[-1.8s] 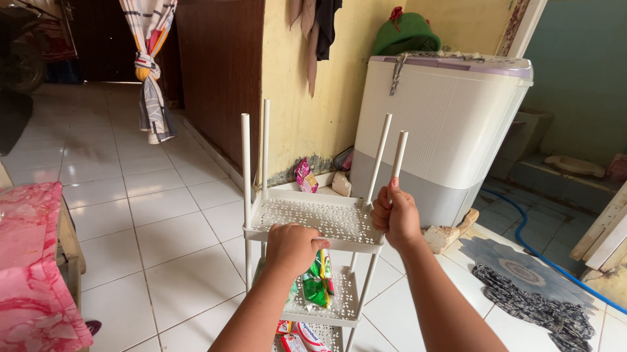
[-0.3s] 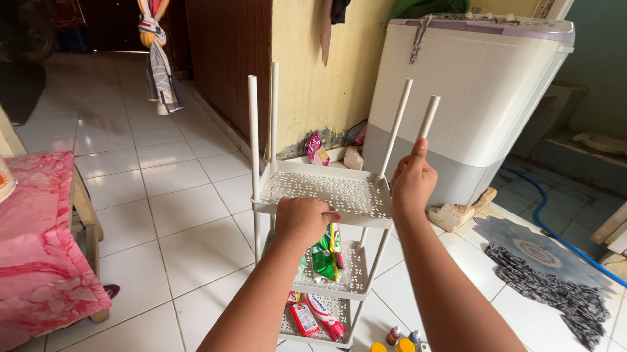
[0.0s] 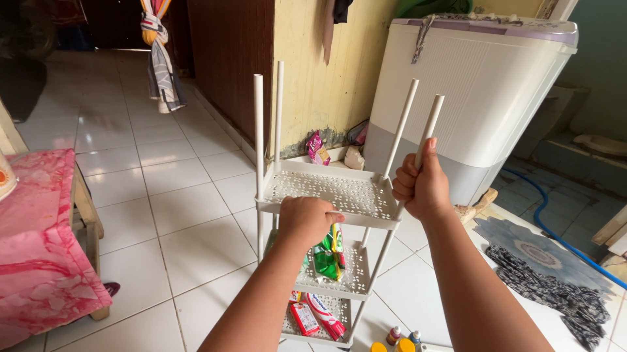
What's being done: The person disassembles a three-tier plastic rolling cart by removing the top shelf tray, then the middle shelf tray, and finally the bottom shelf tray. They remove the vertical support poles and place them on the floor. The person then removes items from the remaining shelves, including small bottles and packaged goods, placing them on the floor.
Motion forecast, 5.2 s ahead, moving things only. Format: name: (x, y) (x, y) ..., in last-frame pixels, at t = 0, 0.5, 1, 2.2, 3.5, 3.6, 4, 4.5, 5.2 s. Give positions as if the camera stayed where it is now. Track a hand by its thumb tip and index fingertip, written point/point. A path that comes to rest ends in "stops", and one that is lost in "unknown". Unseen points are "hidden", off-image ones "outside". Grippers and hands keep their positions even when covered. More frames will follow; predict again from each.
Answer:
white plastic rolling cart: (322, 254) (323, 254) (325, 252) (327, 235) stops
white plastic pole: (419, 158) (420, 158) (433, 134) (420, 127) (405, 126) (408, 126) (414, 124) stops
left hand: (345, 217)/(328, 221) (345, 218)/(327, 222) (345, 217)/(330, 220) (372, 210)/(351, 185) stops
right hand: (438, 138)/(420, 174) (435, 140)/(418, 174) (448, 118)/(436, 157) (407, 123)/(395, 125) (397, 111)/(400, 137) (405, 110)/(404, 138) (409, 107)/(407, 135) (404, 107)/(406, 135) (403, 105)/(404, 133)

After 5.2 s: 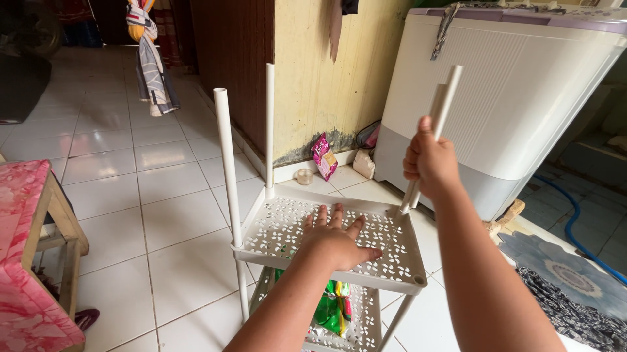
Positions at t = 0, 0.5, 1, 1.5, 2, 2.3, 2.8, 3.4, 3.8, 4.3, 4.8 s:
white plastic rolling cart: (325, 279) (325, 280) (325, 280) (324, 279) (324, 285) (325, 304) (325, 304) (331, 316) (332, 309) stops
white plastic pole: (435, 137) (433, 147) (432, 146) (443, 132) (435, 150) (393, 182) (311, 187) (324, 216) (316, 232) (314, 234) (322, 235)
white plastic pole: (423, 149) (426, 151) (423, 150) (432, 138) (424, 153) (386, 182) (297, 188) (319, 219) (312, 237) (310, 241) (317, 239)
white plastic pole: (229, 168) (229, 168) (229, 168) (229, 168) (229, 168) (229, 168) (229, 168) (250, 171) stops
left hand: (381, 251)/(362, 214) (381, 251)/(362, 214) (381, 251)/(363, 214) (380, 250)/(362, 214) (376, 235)/(355, 207) (378, 195)/(368, 200) (324, 196)/(325, 193) (248, 173)/(263, 179) (251, 157)/(253, 196) (252, 160)/(249, 197) (257, 158)/(261, 196)
right hand: (426, 117)/(426, 151) (422, 135)/(422, 168) (422, 130)/(424, 164) (433, 119)/(436, 155) (409, 144)/(409, 159) (372, 190)/(379, 164) (302, 244)/(332, 182) (339, 230)/(340, 221) (333, 247)/(334, 242) (337, 249)/(332, 240) (337, 249)/(331, 235)

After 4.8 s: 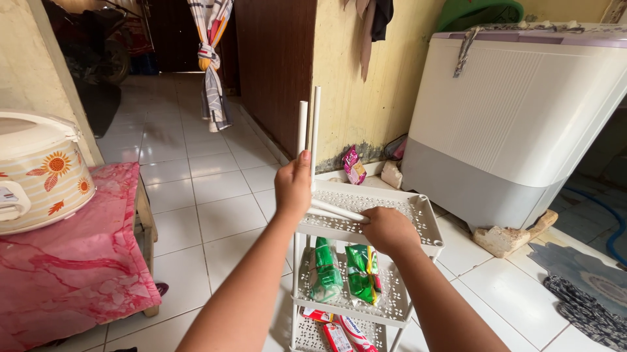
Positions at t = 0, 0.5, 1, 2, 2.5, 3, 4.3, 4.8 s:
white plastic pole: (353, 216) (354, 218) (349, 217) (350, 217) (370, 166) (353, 196) (419, 213) (374, 213)
white plastic pole: (349, 219) (351, 221) (345, 220) (347, 220) (367, 169) (346, 217) (417, 217) (381, 217)
white plastic pole: (301, 161) (299, 163) (304, 163) (283, 128) (293, 179) (337, 205) (421, 214) (375, 211)
left hand: (306, 152)/(307, 181) (305, 155)/(311, 180) (305, 153)/(301, 183) (291, 123)/(295, 150) (302, 173)/(311, 171) (331, 184)/(342, 186) (352, 246)/(349, 240) (307, 229)/(320, 228)
right hand: (365, 226)/(360, 217) (367, 227)/(360, 218) (370, 227)/(360, 218) (361, 226)/(359, 219) (363, 186)/(358, 183) (331, 207)/(329, 212) (399, 225)/(410, 215) (355, 230)/(373, 241)

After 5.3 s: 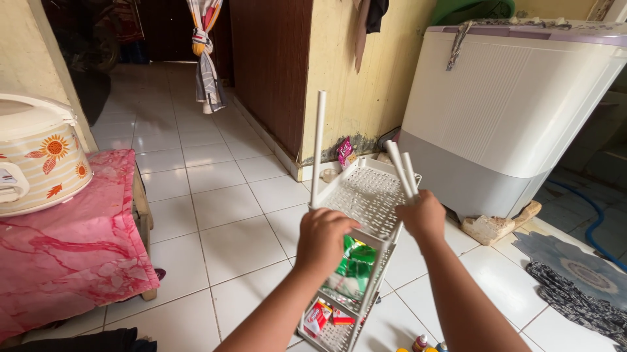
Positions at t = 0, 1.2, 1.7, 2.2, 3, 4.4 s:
white plastic pole: (407, 191) (416, 186) (415, 188) (413, 189) (412, 186) (426, 180)
white plastic pole: (413, 194) (422, 190) (421, 193) (420, 193) (419, 192) (433, 184)
white plastic pole: (404, 189) (411, 185) (410, 187) (409, 188) (408, 185) (421, 176)
white plastic pole: (317, 149) (338, 156) (336, 157) (338, 158) (335, 154) (356, 161)
left hand: (344, 225)/(357, 227) (342, 139)/(349, 162) (329, 130)/(330, 162) (344, 139)/(350, 162) (335, 130)/(341, 159) (356, 133)/(365, 153)
right hand: (400, 209)/(414, 198) (413, 210)/(417, 205) (411, 209)/(415, 203) (411, 210)/(414, 205) (411, 211)/(414, 206) (417, 193)/(425, 199)

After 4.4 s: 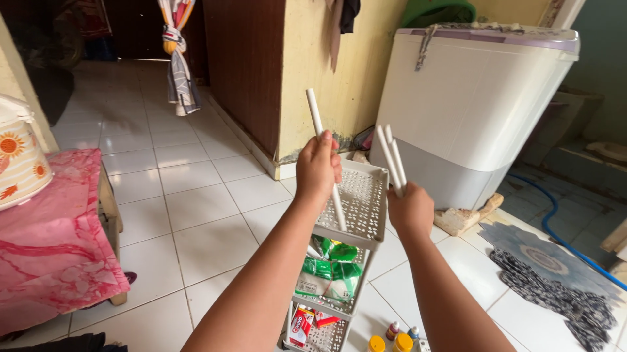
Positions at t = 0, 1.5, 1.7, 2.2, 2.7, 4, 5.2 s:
white plastic rolling cart: (335, 259) (335, 259) (335, 259) (335, 259) (335, 259) (315, 263) (312, 235)
white plastic pole: (396, 178) (501, 338) outside outside (445, 336) stops
white plastic pole: (403, 182) (495, 349) outside outside outside stops
white plastic pole: (392, 174) (478, 340) outside outside outside stops
white plastic pole: (327, 159) (483, 343) outside outside outside stops
left hand: (327, 131)/(336, 151) (476, 323)/(454, 309) (469, 338)/(451, 325) outside outside (360, 329)/(358, 325) (286, 280)/(289, 284)
right hand: (388, 190)/(397, 197) (473, 335)/(469, 339) outside outside outside (367, 305)/(366, 286) (335, 271)/(340, 270)

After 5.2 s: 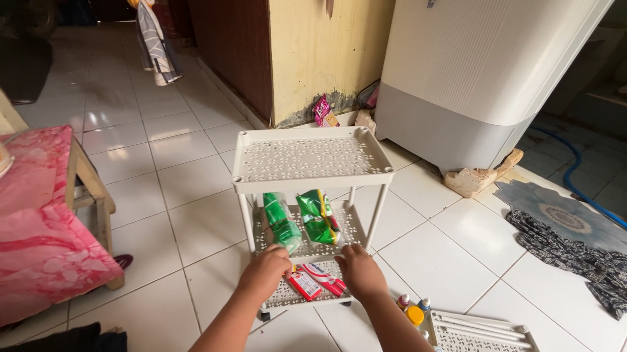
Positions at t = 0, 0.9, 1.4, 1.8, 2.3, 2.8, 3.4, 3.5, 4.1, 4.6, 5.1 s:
white plastic rolling cart: (310, 217) (335, 207) (330, 204) stops
green and yellow packet: (318, 217) (334, 206) (347, 209) (363, 276) (363, 309) (364, 306) (356, 283) stops
green and white packet: (280, 223) (280, 223) (280, 223) (280, 223) (280, 223) (280, 223) (296, 193) (295, 194) (317, 203) (332, 246) (352, 310)
left hand: (281, 272)/(285, 277) (294, 247)/(302, 250) (296, 244)/(303, 247) (296, 240)/(301, 243) (295, 241)/(301, 243) (297, 243)/(301, 244) (296, 239)/(301, 242) (296, 239)/(301, 242) (297, 243)/(299, 239) (300, 236)/(306, 238) (298, 241)/(308, 235)
right hand: (337, 257)/(344, 255) (329, 236)/(337, 215) (348, 235)/(352, 231) (368, 309)/(374, 298) (365, 332)/(373, 326) (361, 304)/(366, 300) (295, 221)/(314, 204) (293, 222)/(309, 202) (336, 218)/(334, 212) (362, 278)/(360, 269) (365, 328)/(366, 320)

